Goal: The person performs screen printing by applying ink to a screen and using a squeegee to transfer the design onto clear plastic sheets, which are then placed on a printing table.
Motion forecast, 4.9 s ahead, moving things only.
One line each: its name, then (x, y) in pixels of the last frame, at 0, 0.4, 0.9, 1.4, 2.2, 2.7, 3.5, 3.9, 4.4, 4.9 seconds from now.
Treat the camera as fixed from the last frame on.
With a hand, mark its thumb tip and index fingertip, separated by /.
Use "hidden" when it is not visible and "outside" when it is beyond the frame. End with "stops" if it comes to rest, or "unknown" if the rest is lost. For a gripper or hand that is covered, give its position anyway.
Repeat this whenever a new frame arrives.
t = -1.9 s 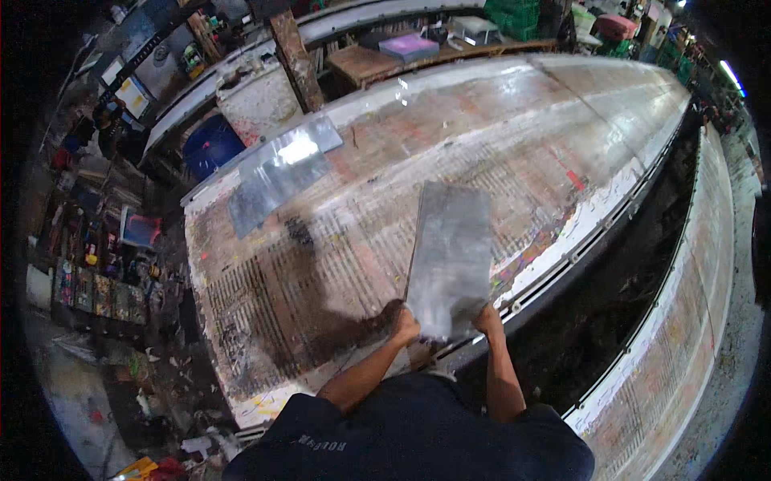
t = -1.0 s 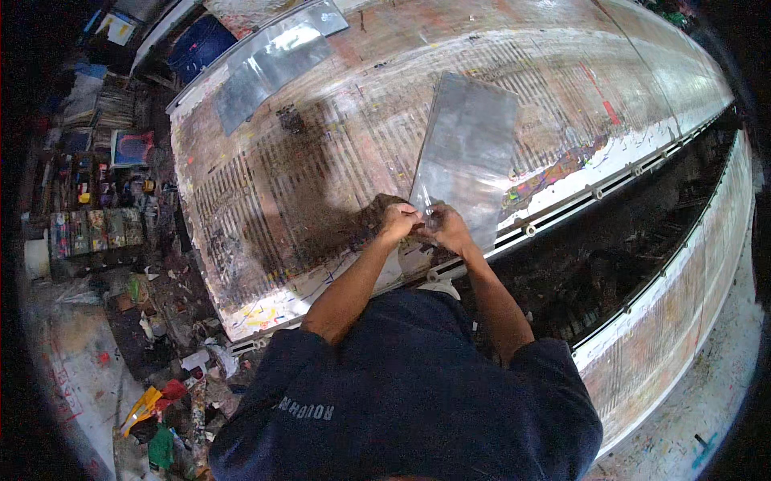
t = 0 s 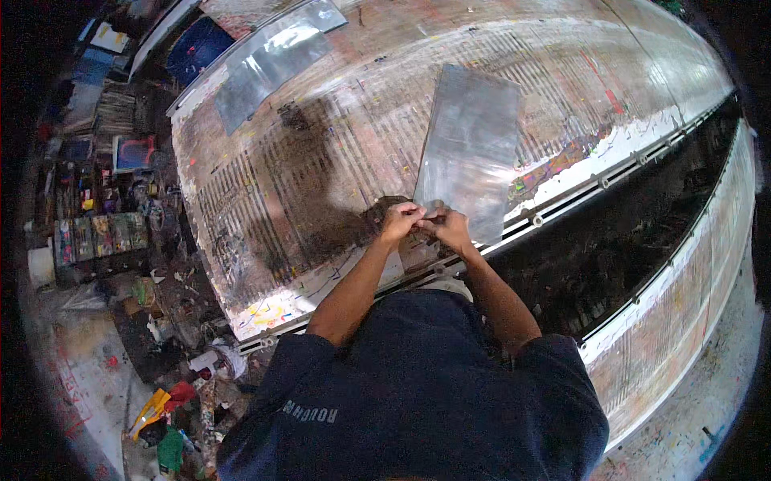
left hand: (423, 210)/(423, 213) (425, 208)/(425, 211) (427, 207)/(427, 210) (427, 208)/(428, 214) (438, 209)/(448, 196) (393, 213)/(392, 206) (398, 193)/(399, 198) (407, 216)/(407, 219) (409, 215)/(414, 219) (413, 214)/(415, 219)
right hand: (420, 225)/(429, 220) (423, 222)/(433, 219) (426, 220)/(430, 218) (425, 217)/(430, 213) (465, 200)/(466, 178) (468, 152)/(454, 137) (474, 200)/(474, 207) (431, 205)/(437, 201) (417, 218)/(418, 218) (421, 222)/(421, 222)

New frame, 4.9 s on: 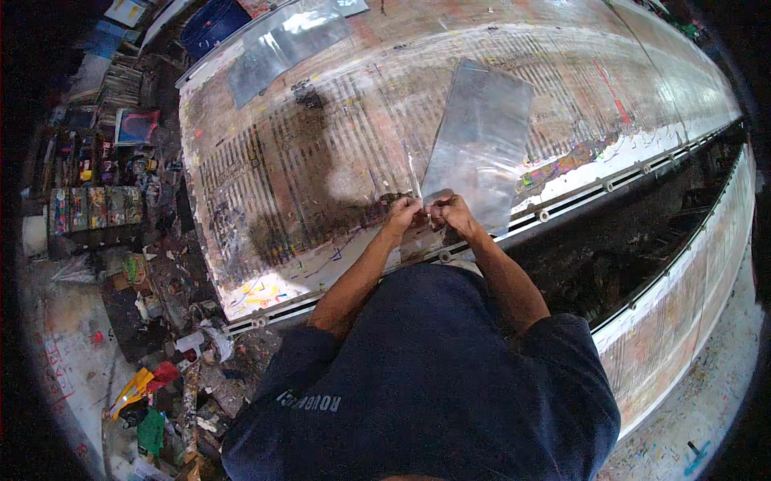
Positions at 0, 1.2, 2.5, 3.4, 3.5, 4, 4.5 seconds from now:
clear plastic sheet: (442, 184) (441, 184) (442, 185) (235, 217) (222, 222) (230, 247) (205, 241)
left hand: (421, 200)/(422, 205) (423, 204)/(418, 209) (418, 206)/(412, 209) (194, 216)/(197, 218) (187, 224)/(189, 224) (220, 269)/(221, 267) (178, 250)/(180, 239)
right hand: (427, 209)/(428, 209) (427, 212)/(426, 211) (435, 202)/(434, 204) (591, 179)/(591, 189) (585, 169)/(586, 181) (273, 260)/(294, 278) (234, 221)/(237, 222)

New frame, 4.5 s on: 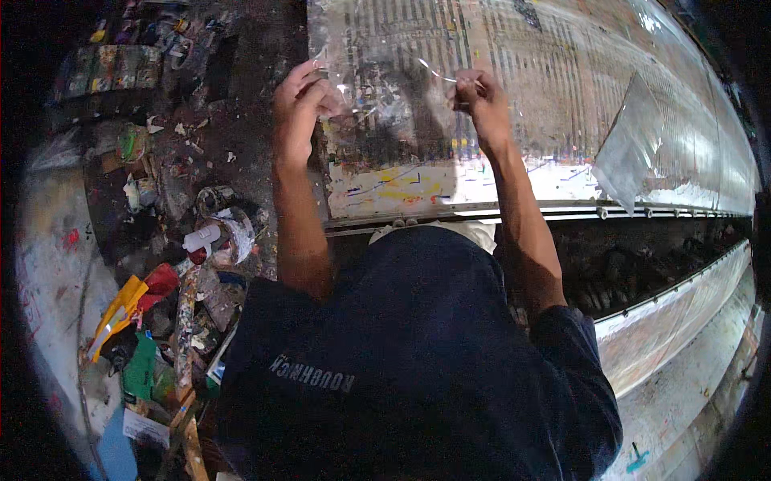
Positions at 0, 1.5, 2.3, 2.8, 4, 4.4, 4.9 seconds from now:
clear plastic sheet: (389, 90) (377, 117) (379, 114) (382, 100) (403, 68) hidden hidden
left hand: (326, 87)/(330, 73) (326, 168)/(320, 171) (326, 169)/(319, 170) (362, 153)/(356, 144) (388, 104)/(371, 82) (580, 163)/(578, 153) (598, 133)/(596, 130)
right hand: (458, 87)/(455, 89) (420, 161)/(436, 155) (417, 162)/(437, 152) (411, 163)/(410, 143) (583, 163)/(593, 151) (621, 173)/(627, 169) (600, 182)/(604, 173)

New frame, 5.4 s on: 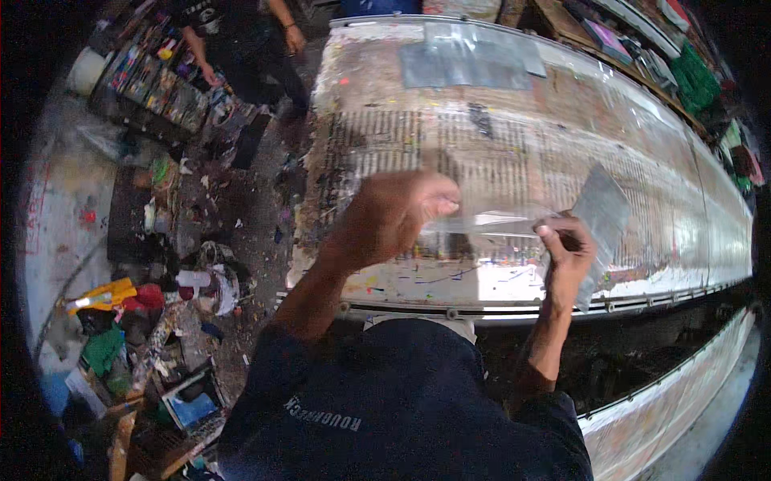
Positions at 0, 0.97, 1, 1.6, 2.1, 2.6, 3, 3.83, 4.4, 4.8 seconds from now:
stack of clear plastic sheets: (601, 222) (601, 222) (601, 222) (601, 222) (601, 222) (601, 222) (601, 222) (601, 222) (590, 234) (599, 235)
clear plastic sheet: (494, 219) (417, 215) (418, 218) (416, 218) (418, 222) (421, 221) (420, 211) (444, 202) hidden hidden
left hand: (442, 202)/(449, 199) (375, 229)/(368, 216) (376, 238)/(369, 226) (378, 249)/(369, 253) (377, 251)/(366, 254) (379, 248)/(370, 252) (424, 220)/(422, 205) (427, 206)/(425, 183) (549, 256)/(541, 237) (548, 246)/(537, 241)
right hand: (539, 228)/(552, 210) (462, 236)/(463, 228) (463, 241)/(464, 233) (459, 250)/(469, 247) (458, 252)/(469, 252) (461, 253)/(469, 250) (460, 254)/(467, 246) (483, 258)/(485, 251) (568, 284)/(582, 283) (582, 282)/(577, 278)

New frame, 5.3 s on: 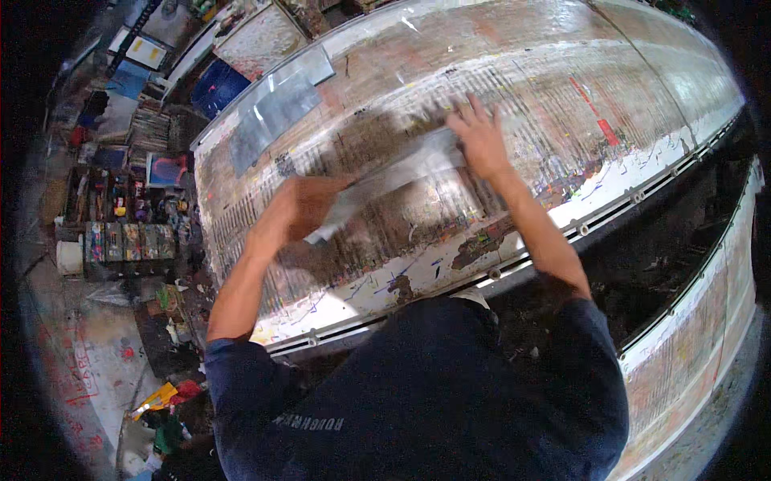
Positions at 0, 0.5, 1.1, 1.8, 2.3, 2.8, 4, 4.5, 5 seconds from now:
stack of clear plastic sheets: (392, 178) (411, 168) (486, 177) (487, 179) (487, 180) (488, 180) (477, 180) stops
clear plastic sheet: hidden hidden hidden hidden hidden hidden hidden (391, 175) (405, 210)
left hand: (334, 203)/(346, 181) (330, 168)/(335, 157) (469, 233)/(447, 214) (448, 242)/(447, 248) (444, 236)/(452, 247) (452, 241)/(451, 249) (464, 239)/(454, 245) (397, 209)/(414, 211) (373, 227)/(377, 221)
right hand: (463, 136)/(451, 108) (498, 171)/(490, 162) (518, 231)/(526, 221) (458, 246)/(465, 236) (451, 248)/(466, 234) (462, 248)/(464, 240) unknown

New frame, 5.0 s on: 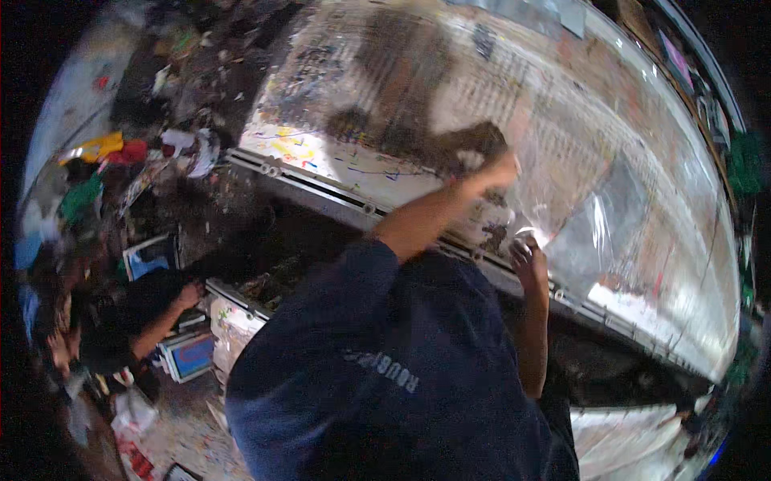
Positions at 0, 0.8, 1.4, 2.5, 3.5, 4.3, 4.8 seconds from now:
stack of clear plastic sheets: (600, 228) (600, 228) (600, 228) (600, 228) (600, 228) (600, 228) (618, 216)
clear plastic sheet: (548, 186) (484, 152) (483, 154) (483, 151) (502, 154) (502, 154) hidden
left hand: (510, 167)/(514, 165) (437, 150)/(425, 148) (435, 148)/(420, 147) (435, 151)/(422, 148) (478, 159)/(487, 134) (481, 157)/(482, 130) (556, 236)/(556, 225)
right hand: (530, 237)/(524, 236) (500, 203)/(511, 199) (503, 206)/(514, 203) (499, 206)/(512, 199) (471, 198)/(493, 180) (548, 232)/(550, 224) (586, 255)/(590, 251)

